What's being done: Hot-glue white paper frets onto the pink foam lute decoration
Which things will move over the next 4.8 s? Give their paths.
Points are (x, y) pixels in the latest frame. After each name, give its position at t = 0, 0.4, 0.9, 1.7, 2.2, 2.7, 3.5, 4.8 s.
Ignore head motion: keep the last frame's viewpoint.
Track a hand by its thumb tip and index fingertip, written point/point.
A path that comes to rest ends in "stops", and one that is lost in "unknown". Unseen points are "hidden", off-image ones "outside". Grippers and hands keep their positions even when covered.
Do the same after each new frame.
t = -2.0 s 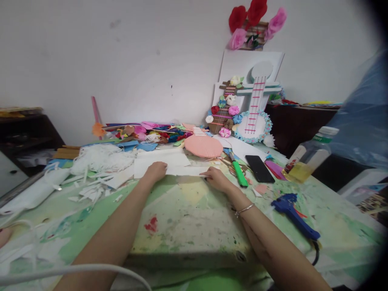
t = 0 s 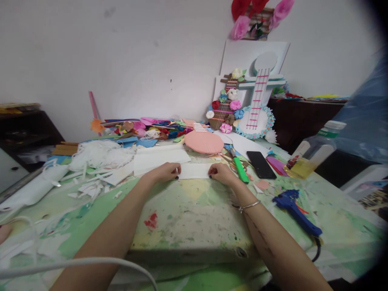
left hand: (175, 176)/(179, 175) (168, 176)/(172, 174) (174, 180)/(194, 177) (179, 181)/(195, 182) (181, 179)/(185, 180) (181, 180)/(178, 183) (182, 183)/(182, 184) (184, 179)/(184, 179)
right hand: (214, 176)/(209, 175) (215, 176)/(209, 176) (213, 178)/(200, 178) (207, 180)/(199, 182) (206, 177)/(201, 179) (199, 178)/(199, 180) (202, 177)/(198, 180) (197, 179)/(197, 181)

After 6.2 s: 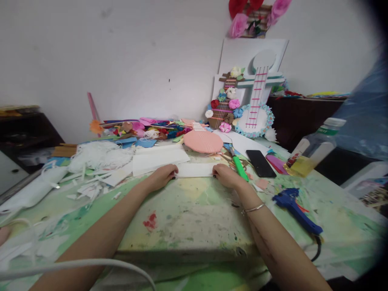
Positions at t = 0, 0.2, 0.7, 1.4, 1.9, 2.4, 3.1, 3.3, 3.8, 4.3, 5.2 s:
left hand: (173, 175)/(176, 175) (172, 176)/(173, 176) (171, 175)/(173, 176) (170, 175)/(178, 171) (173, 179)/(192, 177) (177, 177)/(191, 177) (185, 180)/(190, 178) (184, 179)/(189, 178) (180, 178)/(181, 181) (180, 174)/(181, 178) (178, 174)/(175, 176)
right hand: (218, 174)/(214, 176) (218, 174)/(214, 175) (221, 174)/(215, 175) (221, 174)/(219, 173) (217, 175)/(211, 176) (212, 177)/(205, 175) (204, 178)/(202, 180) (203, 176)/(201, 179) (202, 175)/(201, 178) (202, 174)/(200, 175) (205, 173)/(203, 174)

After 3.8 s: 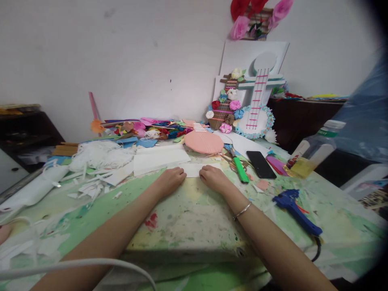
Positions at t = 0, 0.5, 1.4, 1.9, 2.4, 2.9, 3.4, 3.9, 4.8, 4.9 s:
left hand: (181, 179)/(181, 181) (180, 174)/(181, 178) (178, 174)/(176, 176) (175, 175)/(179, 174) stops
right hand: (203, 176)/(202, 178) (203, 174)/(201, 176) (205, 173)/(203, 174) (205, 174)/(199, 177) (202, 177)/(199, 180) (200, 174)/(198, 176) (205, 175)/(201, 176) (217, 174)/(210, 175) (220, 176)/(214, 176) (219, 176)/(214, 176)

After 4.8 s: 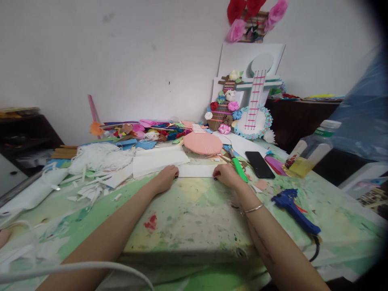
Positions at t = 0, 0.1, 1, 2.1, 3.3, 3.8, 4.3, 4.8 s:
left hand: (173, 175)/(176, 179) (173, 175)/(176, 178) (174, 174)/(170, 177) (170, 174)/(181, 174) (182, 175)/(184, 179) (177, 173)/(180, 177) (178, 174)/(177, 176) (174, 174)/(172, 176)
right hand: (219, 177)/(213, 177) (218, 177)/(213, 177) (219, 174)/(218, 175) (219, 176)/(209, 175) (212, 174)/(208, 176) stops

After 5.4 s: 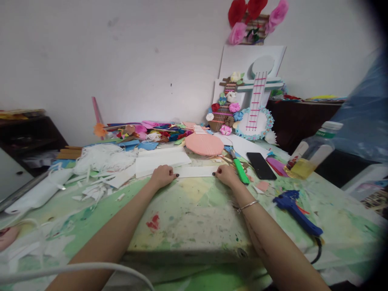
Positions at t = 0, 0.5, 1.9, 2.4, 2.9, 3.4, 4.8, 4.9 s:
left hand: (176, 175)/(170, 178) (175, 174)/(168, 178) (170, 178)/(179, 181) (177, 176)/(179, 179) (177, 177)/(179, 178) (177, 175)/(179, 177) (172, 174)/(175, 174) (172, 175)/(176, 174)

